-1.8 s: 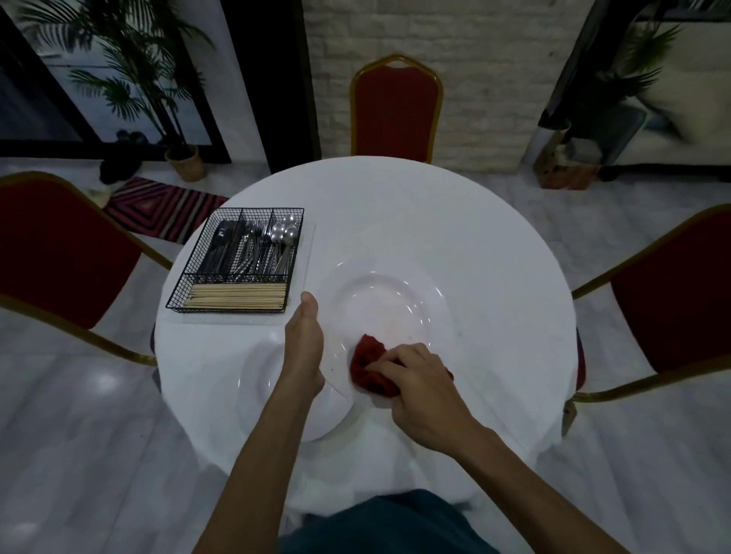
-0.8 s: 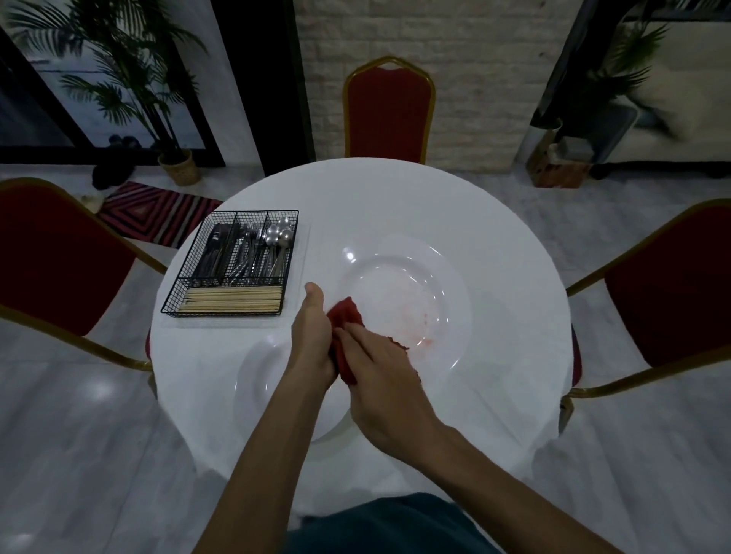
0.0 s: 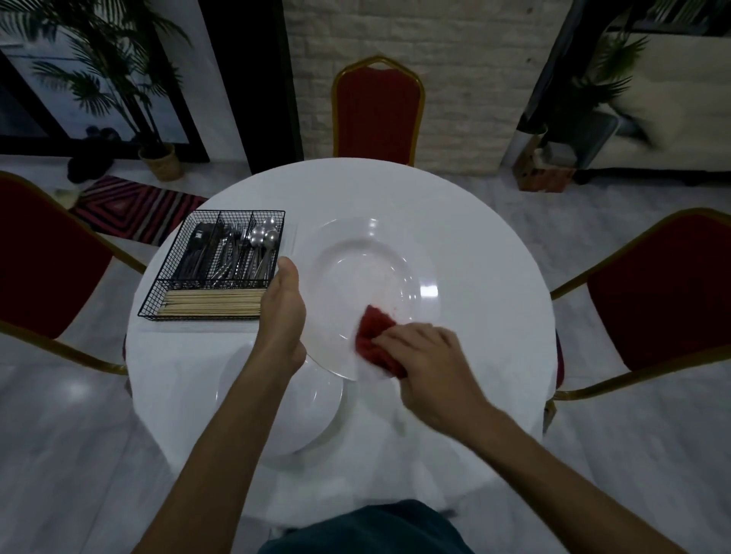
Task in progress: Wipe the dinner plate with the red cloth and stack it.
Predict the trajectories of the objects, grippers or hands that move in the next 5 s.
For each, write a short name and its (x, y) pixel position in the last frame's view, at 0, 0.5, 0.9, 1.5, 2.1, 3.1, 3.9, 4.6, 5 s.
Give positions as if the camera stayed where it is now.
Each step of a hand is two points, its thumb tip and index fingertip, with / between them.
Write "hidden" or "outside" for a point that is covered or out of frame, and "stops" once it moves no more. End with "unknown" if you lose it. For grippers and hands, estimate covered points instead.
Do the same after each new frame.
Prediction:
white dinner plate: (362, 299) (400, 310) (383, 296) (390, 304) (372, 309) (354, 329) (364, 315) (383, 317) (354, 303)
red cloth: (378, 339) (382, 271) (342, 316) (360, 349) (347, 360) (375, 333) (398, 359) (324, 378) (364, 368)
left hand: (284, 247)/(301, 258) (314, 256)/(328, 268) (304, 247)/(327, 261) (311, 258)/(328, 268) (295, 261)/(303, 268) (264, 282)/(296, 297) (286, 255)/(321, 272) (306, 260)/(340, 286) (272, 237)/(289, 256)
right hand: (413, 373)/(380, 346) (387, 313)/(384, 274) (349, 361)/(342, 310) (343, 419)/(347, 355) (343, 419)/(338, 347) (381, 309)/(383, 296) (410, 342)/(412, 342) (325, 354)/(324, 345) (371, 362)/(372, 357)

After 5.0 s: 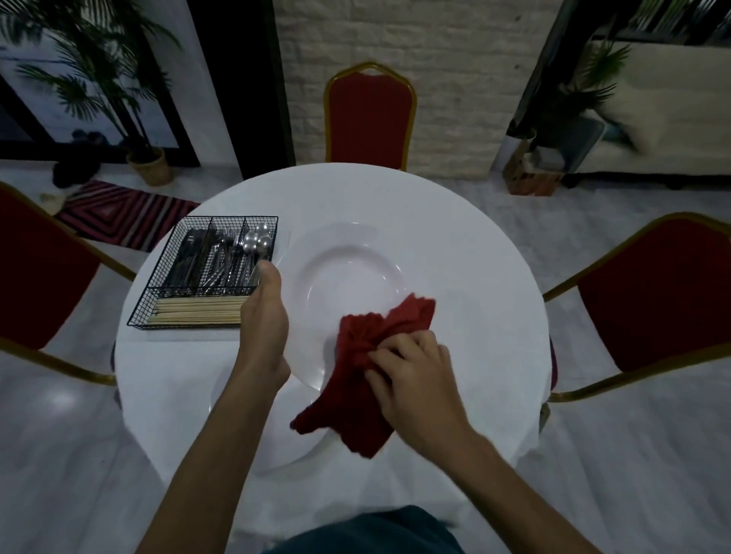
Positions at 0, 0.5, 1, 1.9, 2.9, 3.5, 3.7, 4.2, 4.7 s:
white dinner plate: (351, 311) (359, 326) (399, 329) (400, 337) (373, 333) (385, 365) (389, 376) (401, 419) (372, 327)
red cloth: (361, 377) (378, 379) (369, 368) (412, 359) (349, 411) (410, 285) (427, 266) (391, 341) (415, 340)
left hand: (268, 245)/(284, 264) (285, 270)/(300, 272) (344, 269)/(364, 310) (340, 273)/(366, 292) (303, 272)/(327, 302) (315, 287)/(342, 305) (323, 291)/(351, 310) (364, 296)/(388, 320) (308, 238)/(317, 293)
right hand: (369, 371)/(369, 365) (391, 372)/(383, 362) (368, 338)/(359, 330) (432, 329)/(436, 321) (363, 391)/(360, 381) (435, 244)/(437, 246) (444, 233)/(446, 229) (379, 349)/(368, 292) (408, 299)/(435, 305)

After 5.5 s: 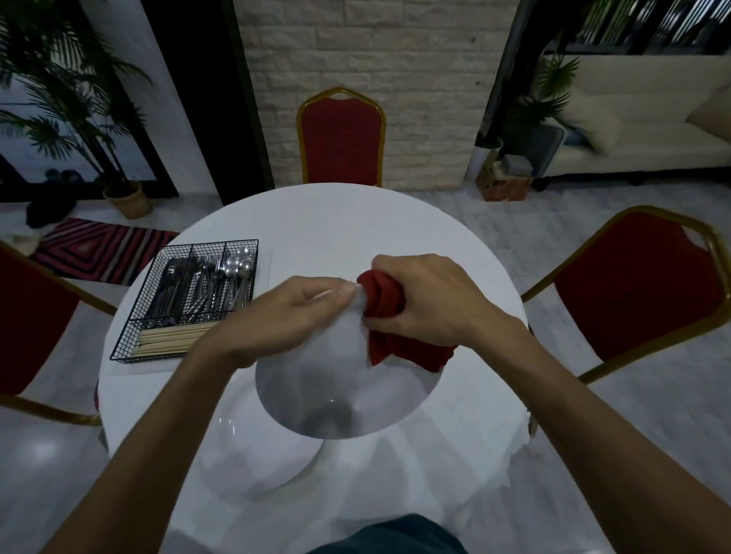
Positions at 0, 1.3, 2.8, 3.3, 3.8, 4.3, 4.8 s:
white dinner plate: (346, 366) (397, 362) (371, 300) (363, 316) (354, 314) (374, 320) (359, 315)
red cloth: (396, 323) (423, 303) (397, 356) (419, 301) (348, 344) (335, 379) (382, 352)
left hand: (349, 282)/(366, 309) (389, 277)/(404, 298) (290, 253)/(314, 262) (289, 270)/(312, 275) (269, 264)/(297, 277) (292, 274)/(319, 308) (280, 260)/(301, 284)
right hand: (365, 316)/(388, 289) (392, 309)/(422, 280) (388, 328)/(389, 339) (397, 293)/(441, 256) (361, 378)/(327, 358) (321, 380)/(314, 359) (377, 404)/(359, 372)

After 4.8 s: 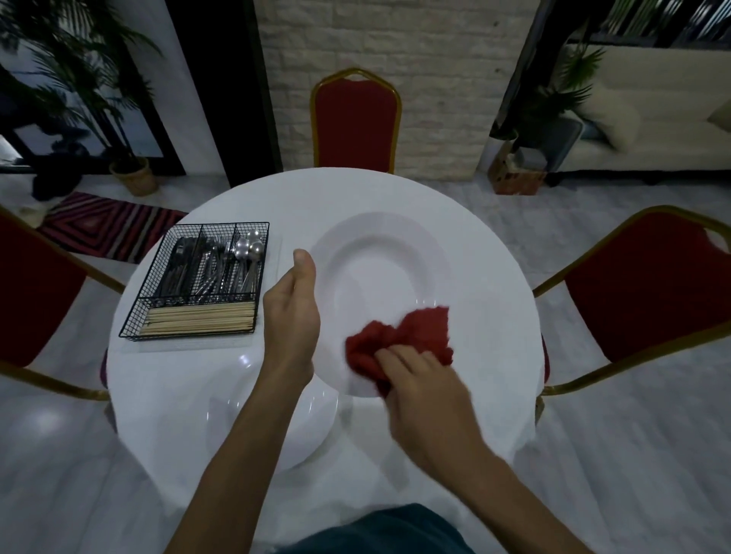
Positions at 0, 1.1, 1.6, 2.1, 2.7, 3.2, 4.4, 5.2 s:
white dinner plate: (380, 304) (389, 328) (422, 364) (388, 340) (402, 336) (418, 316) (376, 318) (395, 335)
red cloth: (400, 343) (392, 305) (385, 360) (484, 316) (465, 321) (409, 320) (405, 347) (411, 321)
left hand: (303, 244)/(321, 269) (313, 272)/(334, 292) (350, 288)/(374, 318) (306, 268)/(333, 283) (322, 264)/(347, 282) (361, 261)/(386, 298) (307, 271)/(332, 285) (328, 277)/(348, 308)
right hand: (393, 394)/(375, 362) (398, 294)/(405, 283) (377, 301)/(392, 317) (531, 262)/(524, 283) (474, 293)/(467, 288) (418, 335)/(419, 296) (399, 339)/(402, 298) (397, 314)/(386, 280)

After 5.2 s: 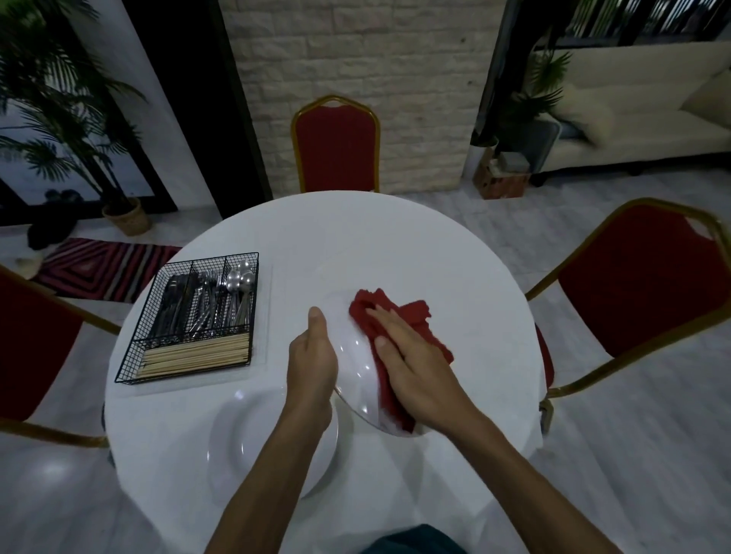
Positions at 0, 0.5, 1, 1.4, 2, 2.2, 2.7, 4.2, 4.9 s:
white dinner plate: (383, 358) (374, 357) (330, 348) (392, 373) (325, 335) (368, 356) (378, 380) (391, 358) (426, 372)
red cloth: (396, 343) (366, 337) (396, 364) (384, 331) (385, 368) (379, 337) (431, 332) (360, 372) (371, 332)
left hand: (311, 306)/(335, 335) (295, 292)/(334, 311) (254, 291)/(282, 309) (316, 310)/(351, 326) (244, 295)/(274, 303) (287, 295)/(334, 312) (304, 298)/(348, 336) (324, 304)/(375, 323) (346, 317)/(383, 321)
right hand: (382, 336)/(369, 304) (334, 362)/(318, 331) (398, 332)/(383, 329) (340, 356)/(329, 323) (393, 344)/(387, 310) (333, 370)/(325, 324) (406, 286)/(400, 311) (335, 369)/(339, 368) (356, 350)/(357, 302)

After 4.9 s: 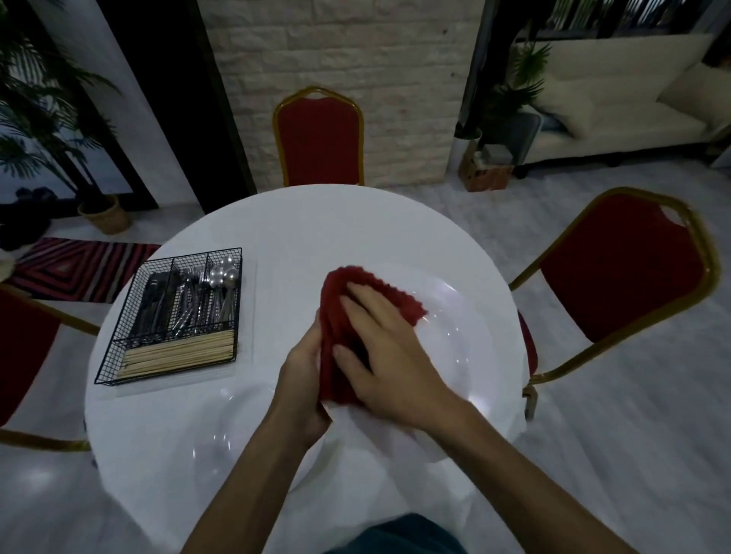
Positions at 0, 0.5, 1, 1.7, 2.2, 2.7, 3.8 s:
white dinner plate: (409, 361) (363, 374) (350, 369) (366, 325) (301, 388) (266, 427) (263, 433)
red cloth: (354, 322) (387, 318) (396, 331) (417, 313) (351, 390) (313, 420) (321, 396)
left hand: (329, 308)/(366, 312) (308, 294)/(322, 296) (288, 305)/(315, 312) (277, 267)/(302, 297) (230, 407)/(231, 404) (203, 463)/(191, 462) (212, 454)/(191, 458)
right hand: (339, 341)/(340, 293) (380, 297)/(395, 293) (394, 308)/(404, 311) (429, 292)/(423, 294) (358, 367)/(356, 374) (313, 398)/(323, 400) (322, 378)/(335, 374)

